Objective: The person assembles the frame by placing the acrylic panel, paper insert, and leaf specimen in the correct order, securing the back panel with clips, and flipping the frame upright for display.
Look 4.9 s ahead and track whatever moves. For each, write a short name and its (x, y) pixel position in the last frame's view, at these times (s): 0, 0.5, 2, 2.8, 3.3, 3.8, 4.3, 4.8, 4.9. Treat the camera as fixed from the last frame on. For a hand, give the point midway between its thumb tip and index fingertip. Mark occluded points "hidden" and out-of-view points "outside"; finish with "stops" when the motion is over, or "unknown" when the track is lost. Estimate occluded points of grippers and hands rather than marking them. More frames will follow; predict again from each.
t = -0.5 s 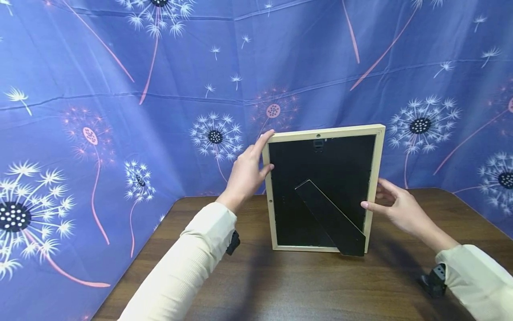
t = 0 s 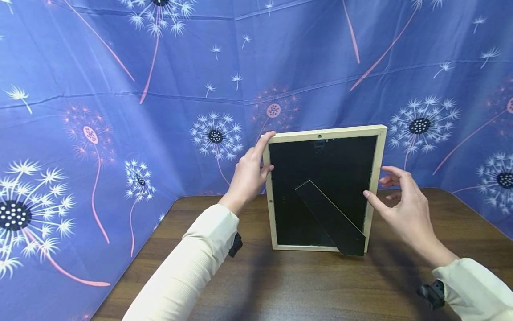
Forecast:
wooden picture frame with leaves: (322, 191) (322, 191) (328, 190) (333, 189) stops
left hand: (279, 148) (277, 149) (279, 159) (285, 171) (285, 175) (288, 180) (290, 181) (278, 175) (278, 174)
right hand: (384, 181) (354, 216) (353, 240) (353, 255) (348, 257) (347, 258) (347, 256) (411, 203) (421, 195)

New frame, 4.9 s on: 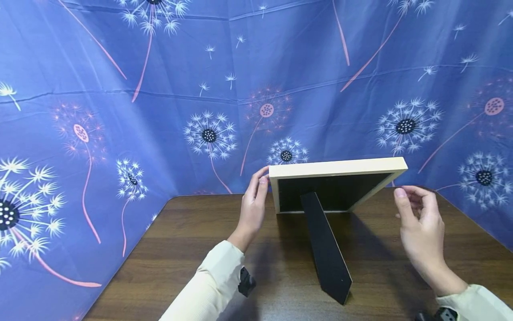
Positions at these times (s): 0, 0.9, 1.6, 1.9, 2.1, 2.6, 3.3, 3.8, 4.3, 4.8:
left hand: (272, 172) (279, 184) (280, 184) (280, 191) (283, 193) (292, 198) (291, 205) (306, 214) (304, 220) (311, 229)
right hand: (407, 191) (400, 158) (393, 153) (384, 161) (386, 160) (387, 152) (365, 168) (378, 158) (371, 168) (384, 164)

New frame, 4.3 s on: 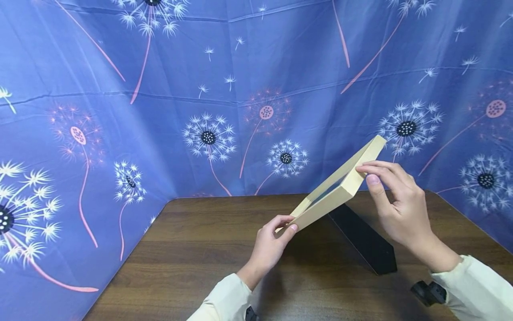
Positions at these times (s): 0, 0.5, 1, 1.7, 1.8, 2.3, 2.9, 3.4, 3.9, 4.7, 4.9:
wooden picture frame with leaves: (333, 190) (329, 192) (328, 193) (324, 196) (323, 196) (320, 204) (317, 215) (317, 217) (317, 217) (313, 210) (315, 209)
left hand: (304, 224) (311, 233) (314, 233) (321, 239) (321, 241) (286, 216) (263, 212) (268, 212) (268, 211) (267, 219) (269, 221)
right hand: (372, 172) (385, 167) (375, 172) (374, 173) (375, 173) (380, 166) (381, 162) (380, 160) (391, 180) (380, 162) (379, 160)

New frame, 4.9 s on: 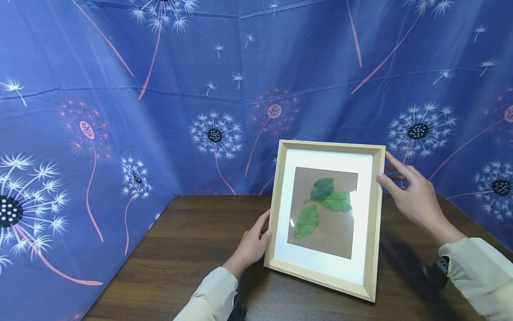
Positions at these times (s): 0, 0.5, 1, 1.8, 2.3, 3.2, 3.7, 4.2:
wooden picture frame with leaves: (323, 211) (323, 212) (323, 215) (322, 214) (319, 211) (311, 203) (311, 200) (312, 198)
left hand: (275, 221) (275, 224) (275, 230) (277, 234) (274, 232) (268, 223) (269, 220) (269, 217)
right hand: (391, 162) (385, 193) (383, 214) (379, 211) (375, 207) (364, 200) (362, 196) (364, 194)

